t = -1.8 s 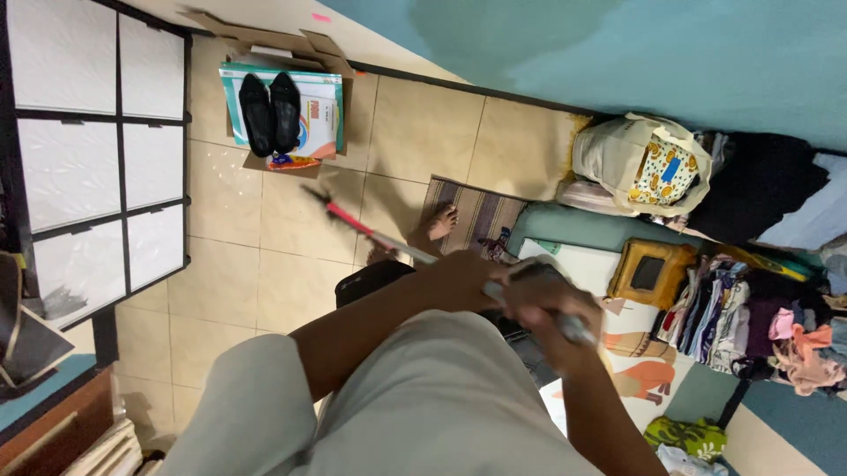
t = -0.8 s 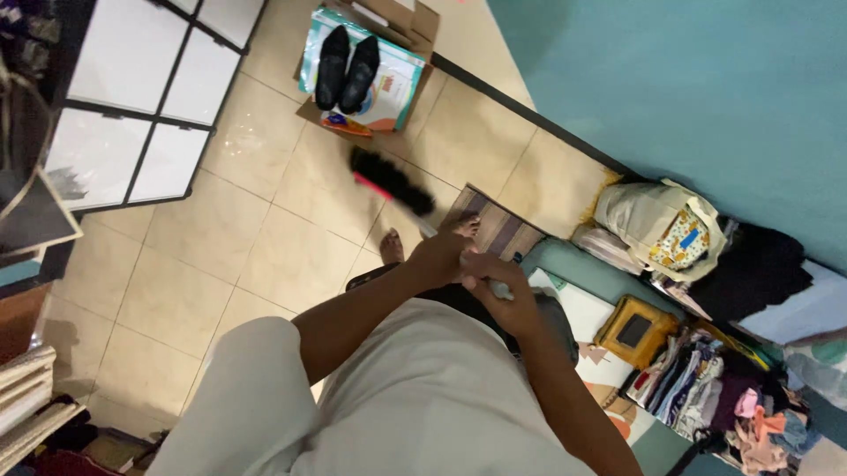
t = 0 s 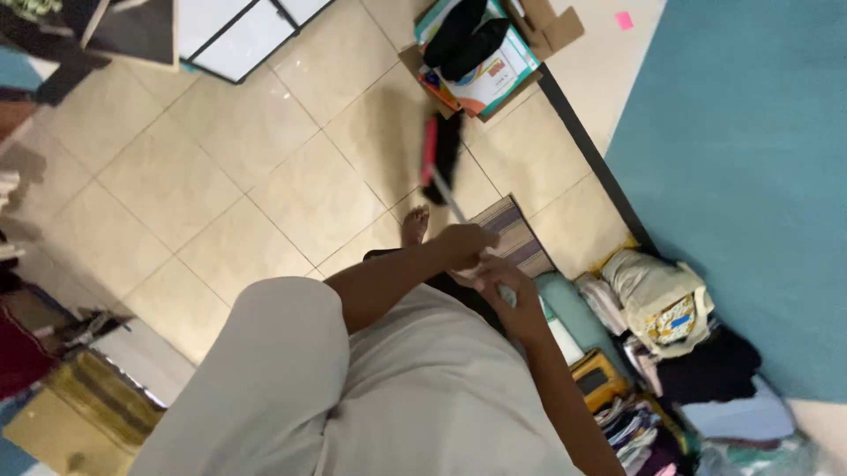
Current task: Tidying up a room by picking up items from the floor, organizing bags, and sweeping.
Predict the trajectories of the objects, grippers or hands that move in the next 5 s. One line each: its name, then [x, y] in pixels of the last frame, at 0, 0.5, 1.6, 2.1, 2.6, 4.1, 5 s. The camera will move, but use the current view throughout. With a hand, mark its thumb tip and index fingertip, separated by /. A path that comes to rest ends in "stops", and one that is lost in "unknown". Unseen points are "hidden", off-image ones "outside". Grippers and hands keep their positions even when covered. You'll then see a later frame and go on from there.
red broom with black bristles and grey handle: [433, 156] [290, 174] [243, 255] [396, 256] [340, 229] [300, 24] outside
left hand: [484, 259]/[504, 239] [425, 245]/[429, 228] [397, 274]/[391, 272] [465, 292]/[471, 277] [430, 279]/[426, 280] [384, 144]/[369, 141] outside
right hand: [478, 285]/[481, 285] [443, 271]/[440, 270] [403, 293]/[400, 288] [433, 320]/[442, 321] [417, 306]/[418, 299] [312, 171]/[314, 163] [396, 67]/[412, 52]

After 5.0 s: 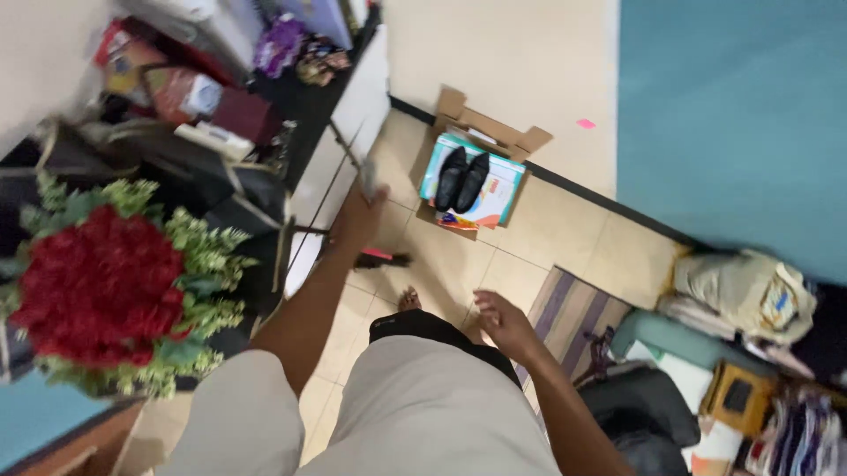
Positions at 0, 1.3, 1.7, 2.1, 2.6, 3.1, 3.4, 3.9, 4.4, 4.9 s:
red broom with black bristles and grey handle: [371, 254] [424, 219] hidden hidden hidden hidden hidden hidden hidden hidden
left hand: [386, 188]/[373, 189] [488, 27]/[480, 29] unknown
right hand: [473, 315]/[474, 291] [506, 423]/[518, 407] [548, 443]/[556, 429] [629, 459]/[630, 453] outside outside outside outside outside outside

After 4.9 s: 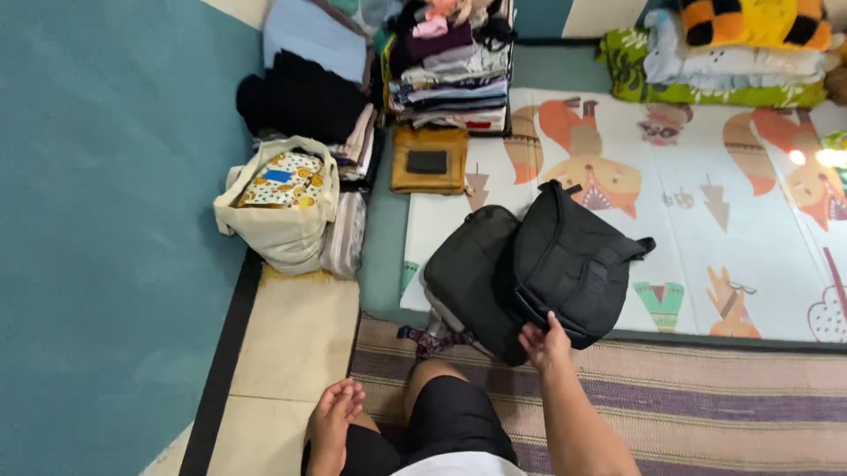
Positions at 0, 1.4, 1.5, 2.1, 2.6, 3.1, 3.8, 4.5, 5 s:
black backpack: [574, 267] [482, 160] [452, 202] [276, 298] [236, 302] [221, 289] [211, 298] stops
dark grey laptop bag: [474, 278] [474, 278] [474, 278] [474, 278] [474, 278] [474, 278] [474, 278] [515, 226] [512, 241]
left hand: [347, 387]/[353, 382] [425, 284]/[386, 237] [405, 294]/[362, 247] [273, 346]/[254, 342] [227, 355]/[210, 354] [215, 346]/[199, 344] [355, 313]/[349, 312] [465, 238]/[441, 216] [461, 255]/[443, 241]
right hand: [552, 310]/[538, 320] [562, 60]/[553, 86] [498, 97]/[492, 119] [230, 232]/[239, 238] [162, 250]/[173, 246] [234, 275]/[239, 258] [522, 309]/[540, 312] [550, 268]/[562, 277] [554, 270]/[559, 277]

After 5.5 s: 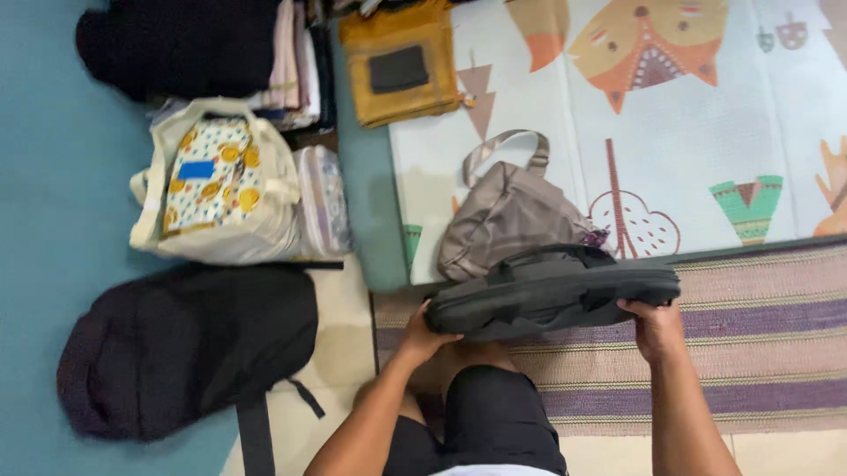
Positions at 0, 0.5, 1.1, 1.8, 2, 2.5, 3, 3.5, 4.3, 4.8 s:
dark grey laptop bag: [549, 294] [394, 377] [298, 351] [296, 335] [296, 335] [288, 329] stops
taupe bag with patterned strap: [510, 214] [510, 214] [510, 214] [510, 214] [510, 214] [510, 214] [510, 214] [540, 247] [358, 383] [282, 415]
left hand: [462, 337]/[442, 300] [332, 448]/[325, 425] [296, 437]/[289, 431] [296, 413]/[289, 409] [290, 412]/[288, 412] [316, 414]/[318, 417] [363, 385]/[362, 375] [371, 377]/[373, 368] [339, 411]/[323, 379] [296, 452]/[272, 434]
right hand: [621, 303]/[633, 277] [456, 332]/[449, 310] [282, 299]/[275, 288] [269, 273]/[260, 256] [267, 284]/[261, 259] [404, 320]/[405, 298] [584, 294]/[617, 290] [577, 299]/[575, 292] [370, 466]/[351, 433] [184, 472]/outside

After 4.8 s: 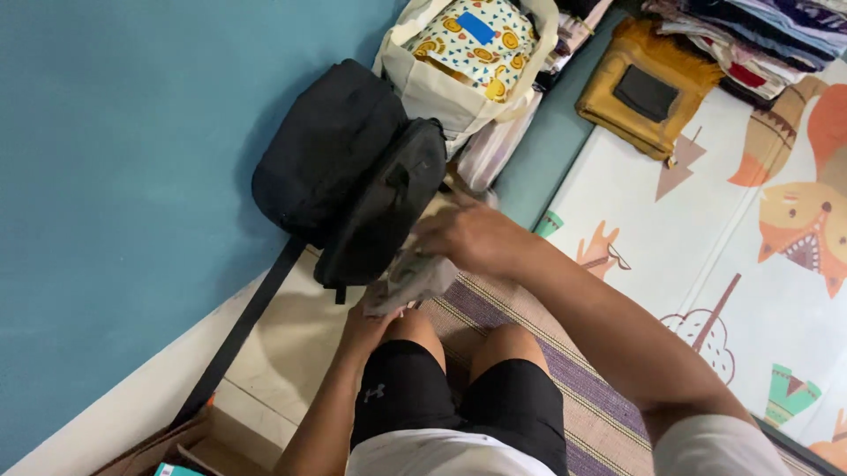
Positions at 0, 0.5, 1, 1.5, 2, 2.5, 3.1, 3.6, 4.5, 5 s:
taupe bag with patterned strap: [417, 271] [412, 236] [417, 223] [402, 210] stops
cardboard box of books: hidden hidden hidden outside outside outside outside outside outside [316, 458]
left hand: [399, 309]/[380, 283] [396, 281]/[388, 259] [399, 278]/[390, 280] [395, 294]/[385, 292] [414, 352]/[414, 344] outside outside outside outside outside
right hand: [445, 250]/[426, 248] [436, 187]/[419, 183] [528, 269]/[531, 241] [540, 304]/[540, 278] [525, 272]/[514, 253] [451, 372]/[442, 355] outside/[292, 472] outside [303, 475]/[308, 467] [340, 396]/[344, 388]

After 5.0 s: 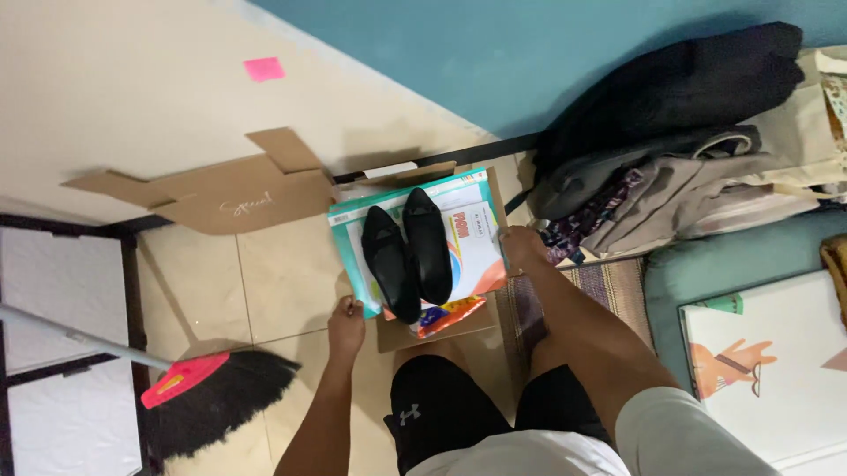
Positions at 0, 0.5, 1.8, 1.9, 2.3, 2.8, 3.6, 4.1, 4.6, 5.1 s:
cardboard box of books: [423, 251] [509, 230] [501, 231] stops
black flat shoe: [390, 263] [390, 263] [432, 247] [401, 277] [344, 336] [343, 342] [369, 323] stops
black flat shoe: [427, 246] [427, 246] [456, 241] [421, 256] [351, 300] [319, 319] stops
flattened brown cardboard: [225, 196] [225, 196] [225, 196] [225, 196] [225, 196] [225, 196] [230, 209] [288, 216] [341, 184] [350, 186]
left hand: [358, 301]/[357, 303] [454, 274]/[451, 273] [461, 269]/[457, 268] [439, 274]/[442, 282] [353, 310]/[369, 322] [340, 323]/[348, 326] [327, 139]/[268, 146] [374, 154]/[322, 159] [463, 123]/[414, 128] [462, 111]/[421, 123]
right hand: [501, 239]/[501, 239] [592, 220]/[592, 223] [472, 266]/[480, 267] [452, 281]/[458, 281] [404, 336]/[392, 321] [455, 315]/[444, 299] [475, 310]/[467, 285] [486, 304]/[476, 276] [532, 298]/[529, 270] [560, 292]/[557, 267]

